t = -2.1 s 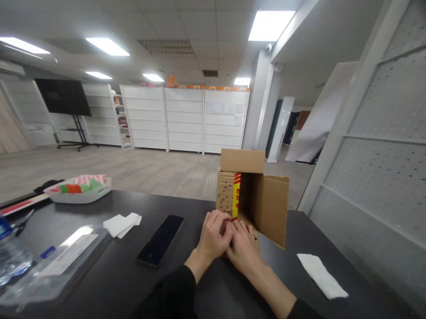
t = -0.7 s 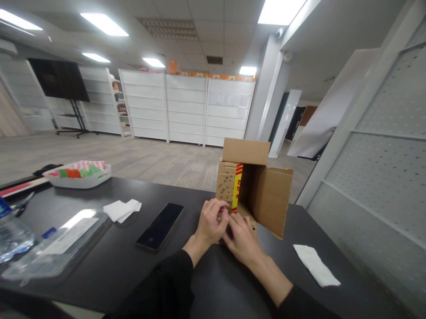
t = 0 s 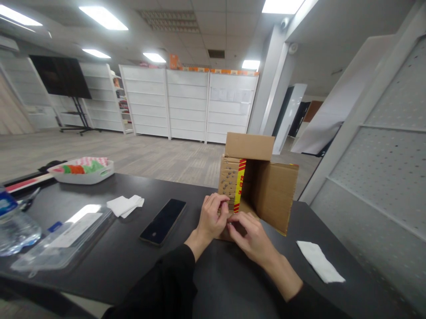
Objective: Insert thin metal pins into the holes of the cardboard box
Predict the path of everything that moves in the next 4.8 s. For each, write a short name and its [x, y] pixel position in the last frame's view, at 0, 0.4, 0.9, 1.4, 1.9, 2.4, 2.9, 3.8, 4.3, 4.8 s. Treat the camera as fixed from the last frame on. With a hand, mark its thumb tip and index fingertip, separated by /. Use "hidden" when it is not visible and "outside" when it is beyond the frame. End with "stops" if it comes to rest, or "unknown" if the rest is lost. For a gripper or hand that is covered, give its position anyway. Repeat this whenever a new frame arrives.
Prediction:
left hand: [225, 203]/[229, 202] [229, 206]/[233, 208] [231, 210]/[236, 210] [237, 216]/[241, 209] [237, 213]/[238, 216] [239, 214]/[241, 214] [236, 212]/[238, 211] [234, 212]/[237, 210] stops
right hand: [230, 225]/[227, 225] [236, 216]/[236, 219] [235, 216]/[234, 219] [241, 211]/[239, 211] [240, 212]/[235, 209] [247, 207]/[240, 207] [235, 214]/[232, 216] [230, 221]/[229, 220] stops

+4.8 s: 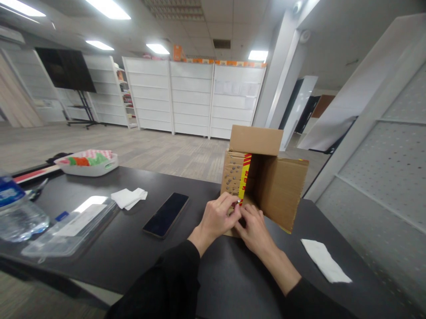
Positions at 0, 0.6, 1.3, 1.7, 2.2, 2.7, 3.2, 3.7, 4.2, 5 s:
left hand: [236, 206]/[239, 203] [235, 211]/[239, 208] [235, 211]/[239, 210] [236, 208]/[240, 206] [234, 213]/[237, 213] [234, 211]/[237, 211] [234, 210]/[236, 210] [234, 212]/[235, 213] [236, 211]/[237, 211] [236, 211]/[239, 211]
right hand: [234, 217]/[232, 215] [233, 217]/[232, 216] [233, 215]/[233, 217] [233, 215]/[233, 215] [234, 215]/[235, 218] [233, 215]/[234, 219] [233, 215]/[234, 216] [239, 210]/[237, 208] [241, 208]/[241, 208] [240, 210]/[237, 207]

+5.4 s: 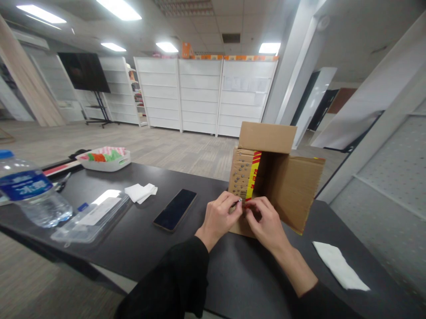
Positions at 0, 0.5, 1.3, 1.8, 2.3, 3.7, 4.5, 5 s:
thin metal pin: hidden hidden hidden hidden hidden [247, 203] [245, 207] [246, 219]
left hand: [239, 203]/[241, 203] [242, 209]/[245, 207] [241, 205]/[243, 205] [239, 203]/[241, 204] [240, 203]/[242, 204] [245, 207]/[248, 208] [242, 212]/[245, 213] [245, 227]/[247, 228]
right hand: [248, 209]/[245, 208] [242, 214]/[243, 216] [241, 213]/[244, 216] [242, 214]/[244, 217] [243, 219]/[239, 217] [250, 209]/[244, 203] [248, 214]/[243, 206] [251, 228]/[246, 222]

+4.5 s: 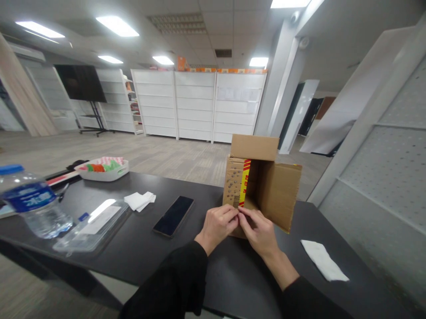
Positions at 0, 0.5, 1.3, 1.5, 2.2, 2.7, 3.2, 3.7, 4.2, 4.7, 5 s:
thin metal pin: hidden hidden hidden [238, 245] [226, 251] stops
thin metal pin: [238, 210] [239, 221] [239, 242] [241, 243] [227, 249] [230, 251] [228, 253] [229, 251] stops
left hand: [236, 215]/[239, 216] [238, 229]/[241, 230] [239, 248]/[236, 246] [239, 250]/[236, 246] [214, 232]/[211, 232] [218, 245]/[219, 245] [222, 248]/[225, 243] [225, 262]/[227, 244] [228, 258]/[227, 242] [230, 259]/[226, 241] [226, 243]/[221, 238]
right hand: [241, 216]/[236, 209] [243, 228]/[239, 224] [242, 247]/[238, 246] [244, 249]/[241, 249] [234, 257]/[225, 261] [238, 251]/[236, 253] [235, 250]/[231, 249] [236, 255]/[227, 250] [234, 254]/[226, 247] [236, 252]/[225, 243] [242, 239]/[234, 229]

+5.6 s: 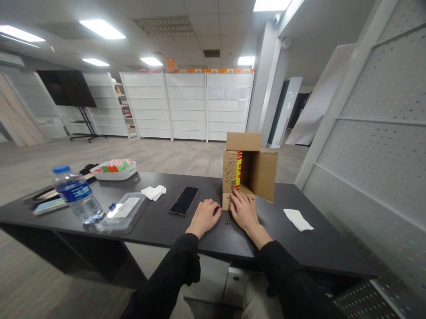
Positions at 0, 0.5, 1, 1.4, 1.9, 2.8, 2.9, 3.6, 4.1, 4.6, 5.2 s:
thin metal pin: hidden hidden hidden [238, 196] [235, 193] [234, 209] [233, 215] [231, 219] stops
right hand: [233, 202]/[229, 194] [233, 206]/[229, 203] [237, 204]/[233, 199] [238, 200]/[236, 198] [237, 196]/[236, 196] [239, 211]/[235, 212] [238, 218]/[234, 219] [236, 221]/[232, 221] [244, 201]/[241, 196] [241, 200]/[238, 197] [240, 198]/[238, 196]

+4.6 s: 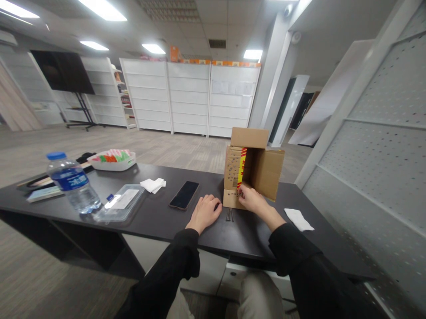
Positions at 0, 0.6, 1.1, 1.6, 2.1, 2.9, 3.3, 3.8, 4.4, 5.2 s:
thin metal pin: [239, 190] [237, 188] [236, 188] [233, 187] [234, 187] [236, 198] [235, 216] [233, 215] hidden hidden
right hand: [242, 198]/[239, 194] [242, 195]/[239, 193] [239, 194]/[238, 192] [237, 193]/[236, 192] [238, 192]/[237, 191] [240, 203]/[238, 203] [241, 220]/[238, 220] [237, 222]/[234, 221] [227, 222]/[223, 213] [227, 220]/[227, 219]

